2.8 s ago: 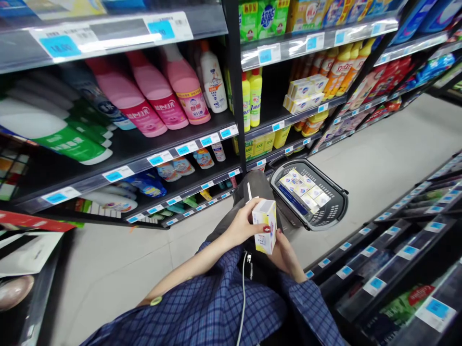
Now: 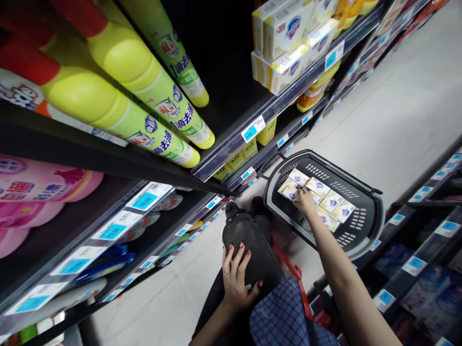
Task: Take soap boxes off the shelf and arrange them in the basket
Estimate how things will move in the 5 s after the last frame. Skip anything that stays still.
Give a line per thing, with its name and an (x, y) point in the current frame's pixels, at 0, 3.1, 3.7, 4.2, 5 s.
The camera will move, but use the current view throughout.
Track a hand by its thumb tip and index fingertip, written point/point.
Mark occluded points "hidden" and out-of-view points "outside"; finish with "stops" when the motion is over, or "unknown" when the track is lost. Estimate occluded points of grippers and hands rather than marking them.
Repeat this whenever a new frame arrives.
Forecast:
white and yellow soap box: (301, 199) (312, 204) stops
white and yellow soap box: (288, 29) outside hidden hidden outside
left hand: (260, 280)/(249, 253) outside unknown

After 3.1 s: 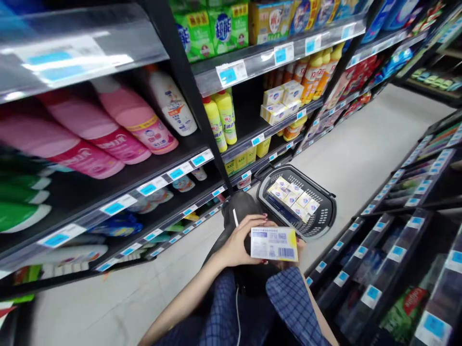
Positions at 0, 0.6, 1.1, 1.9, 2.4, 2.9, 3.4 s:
white and yellow soap box: (274, 244) (259, 299) (264, 287) (260, 268) (266, 252) (288, 180) (282, 184)
left hand: (266, 262)/(267, 223) (267, 322)/(257, 285) (258, 306)/(261, 275) (256, 298)/(248, 257) (259, 275)/(257, 258) (253, 231)/(246, 213) (244, 225)/(247, 218)

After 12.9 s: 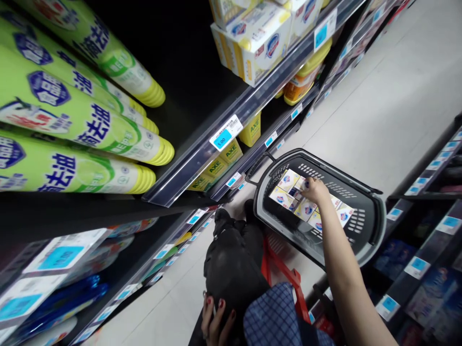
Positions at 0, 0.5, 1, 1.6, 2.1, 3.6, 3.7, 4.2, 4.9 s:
right hand: (302, 192)/(306, 181) (301, 192)/(305, 180) (301, 215)/(318, 199) (296, 213)/(310, 198) (298, 214)/(308, 201) (321, 199)/(330, 194) (320, 200)/(334, 193) (312, 204)/(330, 193) (311, 202)/(332, 186)

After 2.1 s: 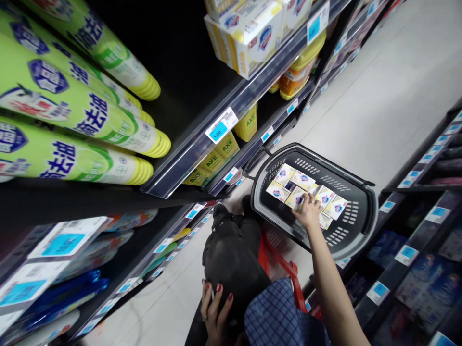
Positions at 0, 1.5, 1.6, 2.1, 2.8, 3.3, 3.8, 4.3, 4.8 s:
left hand: (242, 310)/(233, 295) (238, 310)/(233, 295) (240, 309)/(233, 295) (244, 326)/(231, 294) (240, 320)/(233, 295) (240, 317)/(232, 295) (244, 317)/(233, 295) (246, 318)/(233, 294) (243, 327)/(230, 297)
right hand: (294, 207)/(305, 195) (317, 192)/(326, 188) (316, 194)/(330, 186) (308, 197)/(325, 187) (307, 195)/(327, 180) (309, 198)/(325, 181) (307, 198)/(320, 181) (316, 195)/(327, 182) (312, 220)/(321, 212)

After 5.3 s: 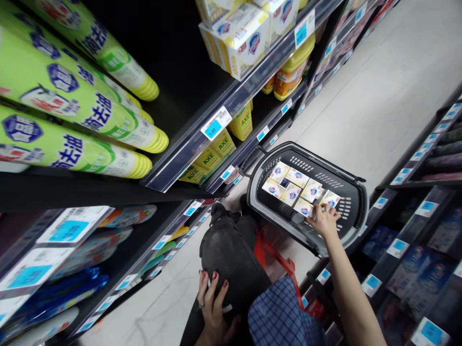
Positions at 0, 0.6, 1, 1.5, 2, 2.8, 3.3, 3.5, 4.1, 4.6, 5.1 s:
white and yellow soap box: (218, 9) (218, 9) (218, 9) (218, 9) (218, 9) (218, 9) outside outside hidden hidden hidden
left hand: (238, 312)/(226, 283) (238, 313)/(225, 283) (236, 313)/(226, 284) (237, 312)/(225, 284) (238, 311)/(224, 284) (232, 289)/(233, 276) unknown
right hand: (308, 215)/(314, 206) (320, 187)/(321, 192) (314, 188)/(321, 191) (319, 198)/(340, 202) (328, 202)/(334, 190) (321, 190)/(328, 180) (217, 13)/outside outside unknown

